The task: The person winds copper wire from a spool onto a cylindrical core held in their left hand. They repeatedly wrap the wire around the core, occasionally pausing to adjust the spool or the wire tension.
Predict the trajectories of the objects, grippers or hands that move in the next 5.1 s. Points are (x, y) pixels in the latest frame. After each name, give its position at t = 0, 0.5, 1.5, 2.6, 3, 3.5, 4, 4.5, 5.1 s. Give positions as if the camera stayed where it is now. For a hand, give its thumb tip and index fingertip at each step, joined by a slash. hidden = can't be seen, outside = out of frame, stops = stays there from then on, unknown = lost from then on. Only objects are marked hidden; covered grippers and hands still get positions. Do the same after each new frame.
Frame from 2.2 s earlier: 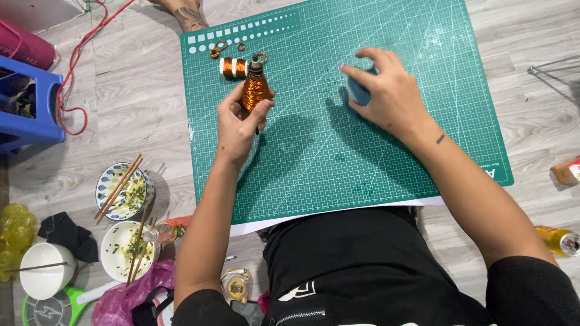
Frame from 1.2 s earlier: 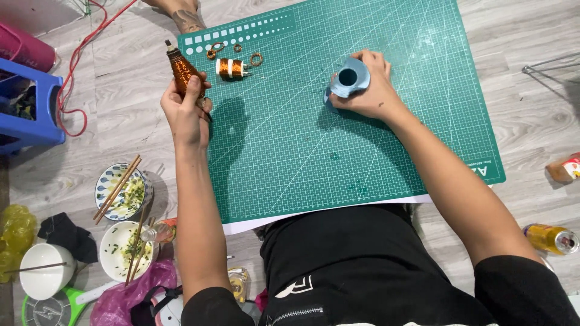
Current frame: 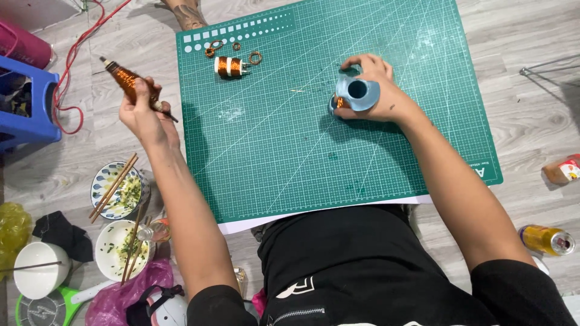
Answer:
tapered core wound with copper wire: (133, 85) (99, 60) (80, 79) (288, 87) (299, 99) (316, 112) (314, 112) (286, 89) (329, 124)
blue spool of copper wire: (353, 96) (369, 118) (351, 146) (450, 73) (450, 73) (450, 73) (450, 73) (450, 73) (434, 85)
left hand: (138, 79)/(140, 80) (105, 55)/(109, 55) (85, 75)/(87, 73) (298, 100)/(293, 81) (303, 113)/(297, 88) (314, 121)/(311, 94) (307, 122)/(310, 98) (288, 99)/(277, 80) (324, 132)/(321, 112)
right hand: (339, 117)/(344, 97) (367, 156)/(352, 125) (340, 154)/(336, 131) (322, 97)/(307, 92) (322, 107)/(305, 106) (333, 103)/(322, 100) (331, 98)/(318, 93) (322, 117)/(309, 112) (336, 83)/(331, 87)

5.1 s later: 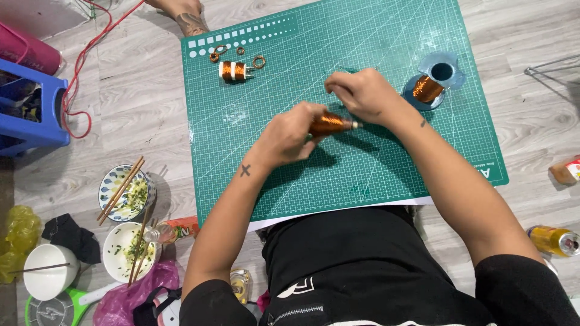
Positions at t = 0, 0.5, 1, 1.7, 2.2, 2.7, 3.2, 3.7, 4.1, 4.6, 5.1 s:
tapered core wound with copper wire: (328, 124) (304, 104) (311, 118) (310, 114) (313, 124) (270, 85) (271, 81) (248, 74) (226, 71) (204, 68) (185, 68)
blue spool of copper wire: (432, 83) (394, 93) (397, 85) (383, 91) (355, 115) (343, 115) (344, 119) (348, 104) (350, 73) (346, 76) (344, 73)
left hand: (323, 132)/(320, 112) (296, 116)/(294, 95) (314, 127)/(298, 117) (302, 127)/(302, 106) (327, 134)/(321, 97) (285, 95)/(277, 70) (284, 89)/(278, 69) (257, 80)/(257, 63) (235, 73)/(242, 66) (209, 67)/(215, 63) (191, 67)/(194, 63)
right hand: (335, 83)/(330, 88) (319, 109)/(316, 114) (321, 102)/(324, 99) (323, 101)/(322, 99) (339, 86)/(331, 88) (329, 104)/(335, 101) (331, 118)/(339, 111) (342, 112)/(321, 77) (333, 98)/(345, 22) (340, 94)/(345, 23) (340, 90)/(345, 39)

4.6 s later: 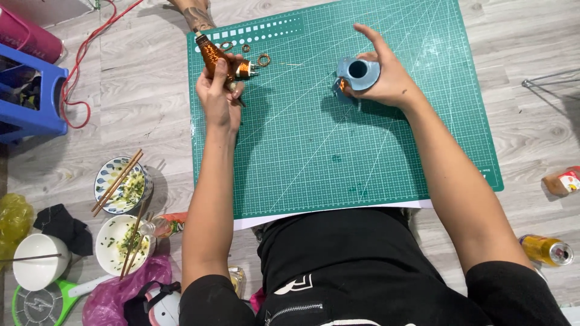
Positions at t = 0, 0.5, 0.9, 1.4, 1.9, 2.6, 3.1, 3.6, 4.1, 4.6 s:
tapered core wound with copper wire: (216, 61) (196, 59) (173, 63) (157, 65) (151, 69) (132, 76) (129, 76) (130, 76) (122, 82) (116, 83)
blue spool of copper wire: (353, 78) (352, 74) (344, 79) (345, 84) (338, 86) (348, 77) (348, 75) (368, 53) (392, 47) (412, 43)
left hand: (221, 59)/(227, 56) (203, 59)/(205, 55) (175, 58)/(183, 57) (157, 60)/(164, 56) (151, 64)/(158, 60) (130, 68)/(134, 65) (127, 69)/(132, 66) (130, 68)/(135, 67) (121, 73)/(122, 70) (114, 75)/(116, 71)
right hand: (347, 95)/(356, 26) (348, 91)/(356, 41) (337, 98)/(342, 49) (353, 95)/(342, 74) (320, 94)/(333, 51) (335, 80)/(356, 28) (326, 88)/(357, 27) (343, 70)/(396, 0) (380, 53)/outside (400, 45)/outside

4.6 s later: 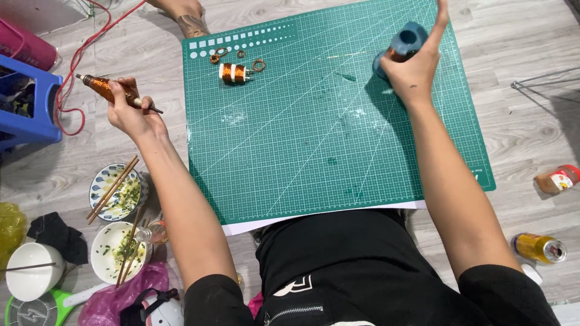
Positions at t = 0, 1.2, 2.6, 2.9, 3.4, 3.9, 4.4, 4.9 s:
tapered core wound with copper wire: (111, 91) (290, 84) (289, 95) (339, 135) (325, 131) (306, 122) stops
blue spool of copper wire: (401, 49) (417, 38) (417, 38) (417, 37) (411, 50) (395, 71) (395, 87) (391, 98)
left hand: (109, 83)/(111, 80) (303, 93)/(302, 83) (284, 104)/(280, 89) (330, 131)/(330, 123) (315, 131)/(314, 125) (298, 123)/(294, 118) (303, 121)/(301, 116) (300, 127)/(299, 120)
right hand: (390, 51)/(442, 1) (306, 108)/(300, 71) (318, 137)/(309, 139) (346, 72)/(340, 78) (350, 104)/(344, 108) (335, 129)/(333, 136) (334, 154)/(334, 153) (336, 146)/(329, 145)

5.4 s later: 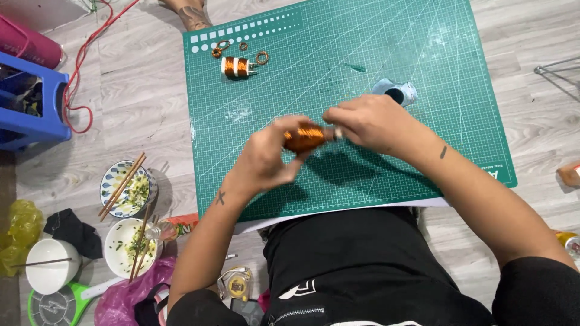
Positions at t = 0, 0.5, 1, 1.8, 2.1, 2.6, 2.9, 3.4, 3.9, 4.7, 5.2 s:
tapered core wound with copper wire: (305, 138) (309, 139) (295, 121) (305, 126) (302, 105) (283, 89) (278, 89) (270, 86) (256, 80) (190, 73) (159, 78)
blue spool of copper wire: (394, 95) hidden hidden (343, 123) (341, 113) (331, 100) (332, 99) (337, 89) (337, 96) (338, 105) (345, 101)
left hand: (309, 144)/(301, 127) (298, 146)/(298, 133) (289, 132)/(290, 111) (311, 139)/(324, 110) (316, 122)/(320, 84) (294, 102)/(290, 73) (289, 97)/(285, 72) (280, 91)/(279, 77) (264, 83)/(265, 71) (194, 69)/(194, 62) (165, 72)/(163, 67)
right hand: (335, 120)/(329, 116) (323, 97)/(321, 102) (318, 115)/(318, 119) (330, 112)/(327, 114) (326, 129)/(329, 102) (324, 113)/(319, 79) (334, 109)/(319, 79) (339, 107)/(330, 54) (325, 116)/(329, 83) (334, 128)/(326, 97) (339, 127)/(329, 91)

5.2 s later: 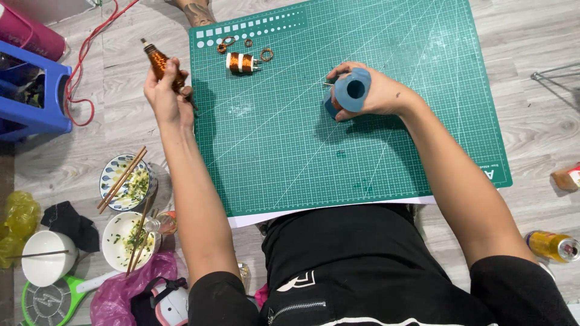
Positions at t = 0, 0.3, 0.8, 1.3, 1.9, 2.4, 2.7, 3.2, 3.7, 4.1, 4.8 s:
tapered core wound with copper wire: (164, 69) (138, 80) (131, 86) (120, 86) (103, 96) (82, 110) (78, 103) (40, 95) (297, 75) (303, 86) (288, 80)
blue spool of copper wire: (348, 96) (342, 101) (349, 98) (376, 100) (392, 103) (434, 87) (447, 78) (457, 51) stops
left hand: (171, 63)/(168, 58) (141, 70)/(141, 67) (131, 76)/(129, 74) (120, 75)/(118, 74) (102, 86)/(100, 84) (75, 101)/(74, 100) (71, 91)/(70, 90) (42, 91)/(29, 79) (315, 94)/(313, 45) (320, 103)/(314, 67) (302, 95)/(295, 65)
right hand: (340, 123)/(332, 88) (339, 126)/(330, 96) (343, 127)/(330, 80) (375, 135)/(360, 100) (390, 135)/(380, 108) (435, 115)/(423, 83) (441, 110)/(436, 66) (473, 76)/outside (321, 85)/(303, 44) (325, 93)/(316, 79) (330, 95)/(312, 87)

